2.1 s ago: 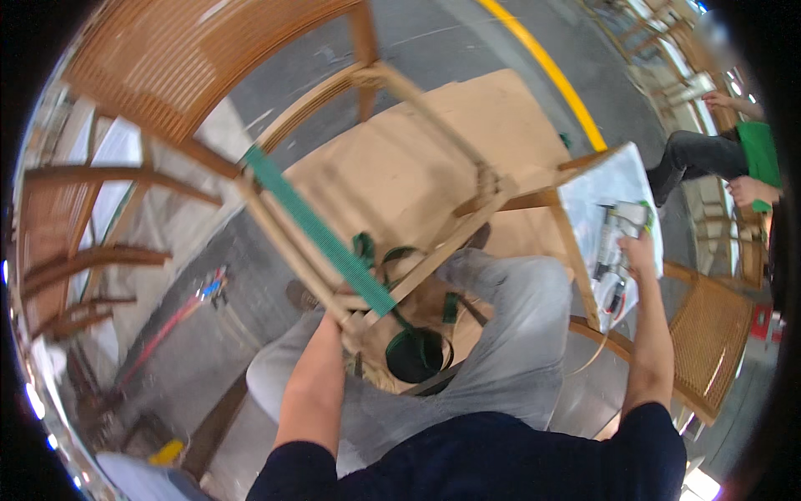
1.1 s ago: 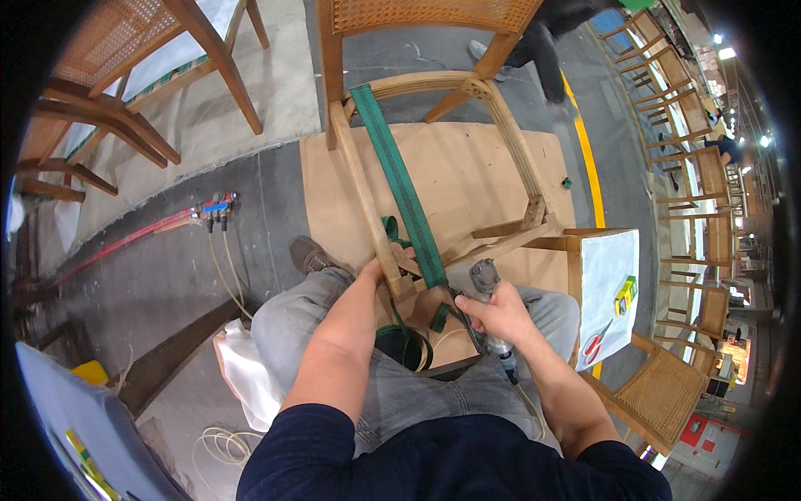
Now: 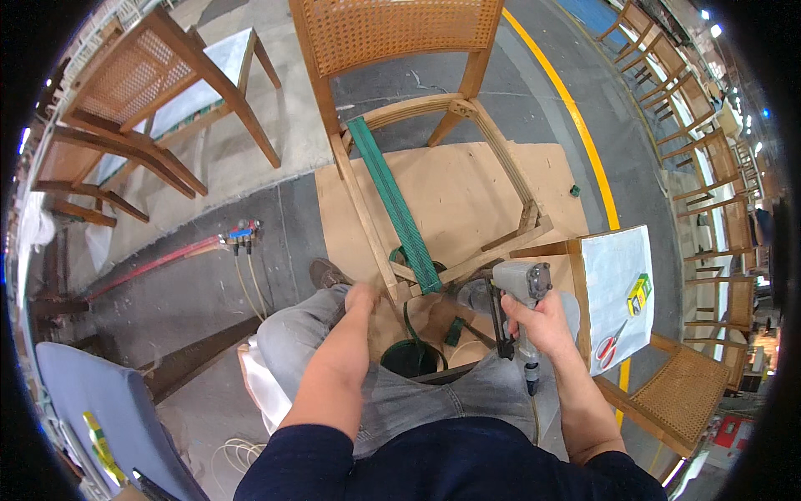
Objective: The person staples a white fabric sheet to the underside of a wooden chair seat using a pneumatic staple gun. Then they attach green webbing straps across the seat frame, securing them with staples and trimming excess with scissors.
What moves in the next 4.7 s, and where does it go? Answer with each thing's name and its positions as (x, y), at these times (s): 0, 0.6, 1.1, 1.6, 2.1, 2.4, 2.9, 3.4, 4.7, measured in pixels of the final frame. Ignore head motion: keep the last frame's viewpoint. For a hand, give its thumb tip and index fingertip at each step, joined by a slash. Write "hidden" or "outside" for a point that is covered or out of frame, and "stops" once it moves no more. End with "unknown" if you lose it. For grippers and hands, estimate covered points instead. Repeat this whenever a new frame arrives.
grey pneumatic staple gun: (519, 304) (527, 313) (479, 302) (466, 296) (454, 306) (569, 285) (616, 289) stops
red-handled scissors: (611, 344) (611, 344) (611, 344) (611, 344) (611, 344) (611, 344) (611, 344) (618, 344) (425, 321)
green webbing strap: (394, 204) (400, 217) (390, 202) (386, 193) (389, 193) (393, 201) (377, 211) (345, 233) (363, 228)
wooden cane-back chair with open seat frame: (411, 113) (411, 113) (411, 114) (404, 115) (404, 115) (417, 108) (416, 110) (415, 120) (405, 142)
left hand: (387, 296)/(377, 291) (437, 312)/(434, 304) (413, 249)/(425, 257) (416, 249)/(427, 258) (418, 247)/(427, 255) (430, 268)/(439, 274) (407, 272)/(421, 276) (395, 297)/(407, 301) (372, 322)/(384, 317)
right hand: (500, 299)/(505, 302) (505, 306)/(506, 307) (455, 296)/(461, 296) (445, 296)/(453, 294) (436, 303)/(444, 302) (557, 268)/(556, 272) (617, 264)/(606, 270) (615, 334)/(622, 334) (431, 327)/(421, 309)

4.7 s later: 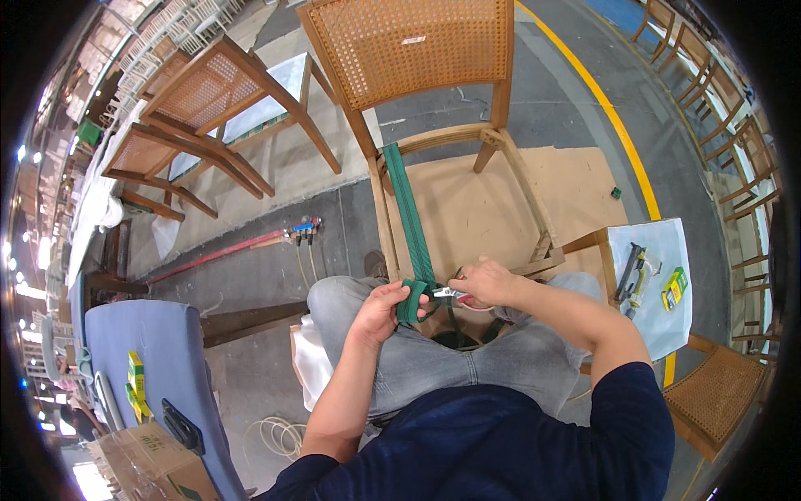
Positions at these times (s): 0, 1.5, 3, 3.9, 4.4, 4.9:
grey pneumatic staple gun: (638, 273) (638, 273) (638, 273) (643, 282) (648, 284) (578, 170)
red-handled scissors: (456, 294) (641, 335) stops
left hand: (406, 286)/(418, 284) (508, 201)/(510, 201) (490, 181)/(485, 181) (479, 145)/(478, 145) (484, 158)/(482, 143) (485, 164)/(483, 146)
right hand: (463, 303)/(454, 287) (499, 288)/(488, 278) (504, 262)/(502, 249) (647, 276)/(655, 277) (645, 287)/(651, 284) (570, 157)/(573, 165)

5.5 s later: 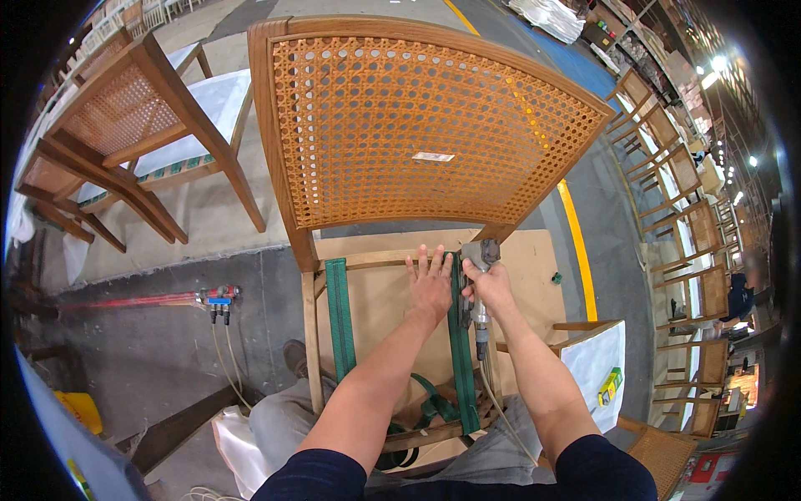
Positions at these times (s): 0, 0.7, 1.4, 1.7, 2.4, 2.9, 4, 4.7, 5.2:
grey pneumatic staple gun: (479, 282) (471, 282) (474, 281) (480, 280) (520, 303) (592, 398) (586, 407) stops
green webbing strap: (461, 344) (457, 348) (463, 345) (463, 346) (461, 339) (447, 352) (440, 325) (440, 315) (441, 316)
wooden cane-back chair with open seat frame: (394, 253) (394, 253) (394, 253) (394, 253) (394, 253) (394, 253) (394, 253) (389, 232) (389, 225)
left hand: (448, 278)/(449, 252) (445, 281)/(438, 281) (448, 281)/(445, 283) (451, 280)/(447, 285) (462, 325)/(465, 328) (455, 430)/(461, 435) (469, 427)/(455, 423) (465, 406)/(436, 402) (464, 405)/(434, 398)
right hand: (463, 258)/(464, 264) (455, 260)/(455, 269) (457, 262)/(459, 272) (460, 262)/(463, 272) (503, 276)/(501, 282) (601, 372)/(590, 376) (450, 412)/(458, 409) (454, 398)/(454, 400) (465, 389)/(443, 386)

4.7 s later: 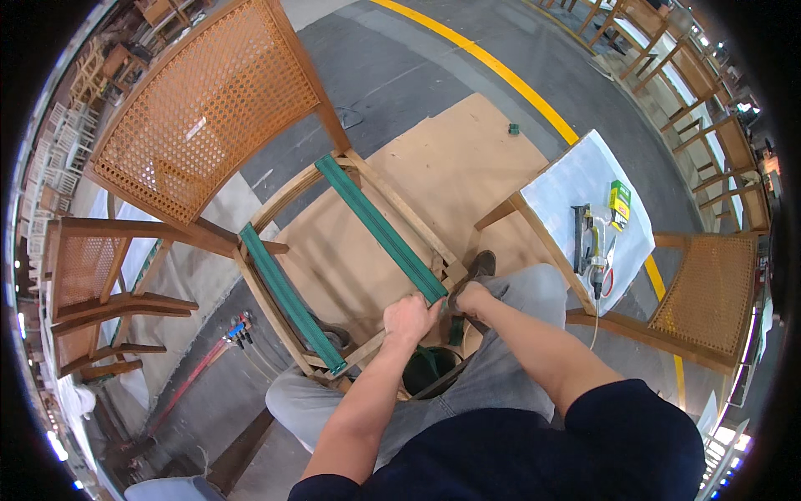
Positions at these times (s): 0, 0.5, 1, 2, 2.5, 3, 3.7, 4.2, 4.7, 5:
grey pneumatic staple gun: (592, 240) (592, 240) (592, 240) (592, 240) (598, 246) (566, 212) (457, 250) (449, 261) (482, 238) (520, 241)
green webbing strap: (380, 229) (381, 229) (372, 248) (371, 233) (379, 215) (378, 211) (381, 204) (387, 204) (371, 205) (373, 204)
left hand: (445, 300)/(419, 308) (445, 299)/(416, 306) (413, 305)/(419, 299) (422, 252)/(430, 249) (427, 221)/(440, 216) (415, 225)/(428, 214) (421, 230)/(431, 217) (427, 227)/(439, 218) (403, 254)/(404, 256) (452, 290)/(444, 279)
right hand: (450, 297)/(456, 298) (457, 283)/(438, 290) (443, 273)/(430, 278) (424, 332)/(430, 339) (602, 247)/(614, 245) (557, 225)/(565, 215) (465, 273)/(472, 269) (460, 284)/(465, 268) (492, 255)/(495, 246) (520, 255)/(523, 248)

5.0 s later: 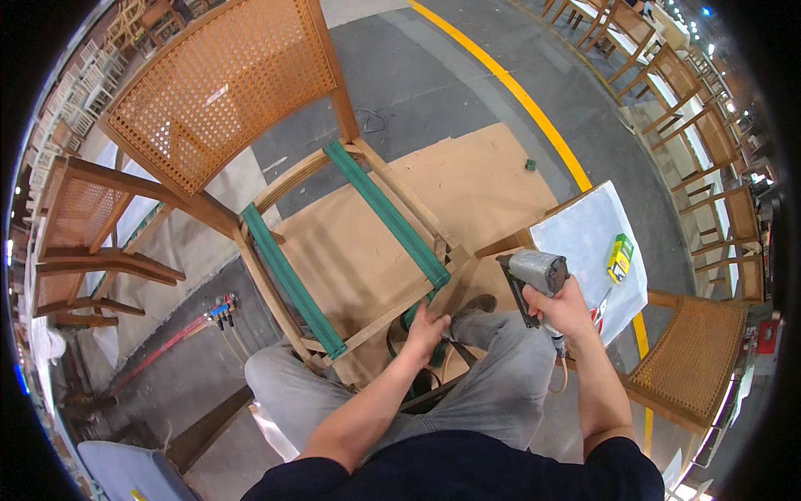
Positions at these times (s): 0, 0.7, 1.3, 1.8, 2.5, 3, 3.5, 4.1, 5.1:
grey pneumatic staple gun: (534, 282) (477, 282) (464, 280) (480, 275) (582, 268) stops
red-handled scissors: (599, 313) (599, 313) (599, 313) (599, 313) (599, 313) (608, 324) (524, 311) (482, 323) (602, 329)
green webbing strap: (387, 213) (382, 206) (388, 205) (391, 204) (388, 243) (407, 241) (393, 238) (402, 233) (411, 231)
left hand: (448, 313)/(442, 300) (413, 248)/(429, 251) (414, 245)/(432, 251) (412, 250)/(427, 259) (430, 327)/(422, 330) (443, 322)/(447, 332) (426, 290)/(434, 298) (433, 309)/(439, 307) (378, 361)/(370, 338)
right hand: (524, 293)/(527, 285) (467, 286)/(472, 284) (456, 290)/(458, 284) (473, 279)/(477, 277) (581, 254)/(581, 260) (593, 325)/(602, 315) (521, 311)/(515, 291) (490, 324)/(479, 312) (380, 386)/(371, 371)

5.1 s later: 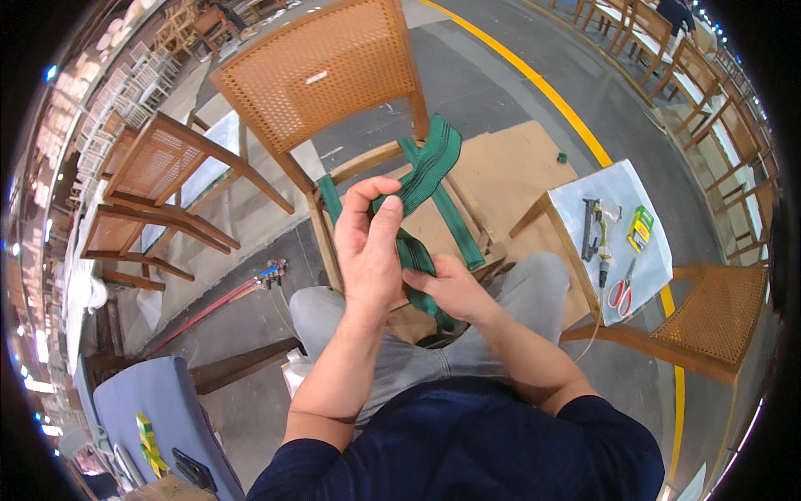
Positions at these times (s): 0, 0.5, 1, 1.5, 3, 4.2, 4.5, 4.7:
green webbing strap: (416, 185) (386, 248) (427, 278) (408, 304) (402, 259) (399, 227) stops
left hand: (394, 202)/(391, 187) (417, 278)/(394, 236) (400, 295)/(406, 276) (396, 278)/(399, 281) (396, 233)/(392, 229) (377, 188)/(364, 167) stops
right hand: (402, 281)/(396, 274) (410, 280)/(398, 253) (431, 275)/(421, 287) (421, 307)/(418, 314) (403, 225)/(402, 221) (415, 144)/(415, 144) (607, 223)/(620, 228) (606, 246)/(617, 252)

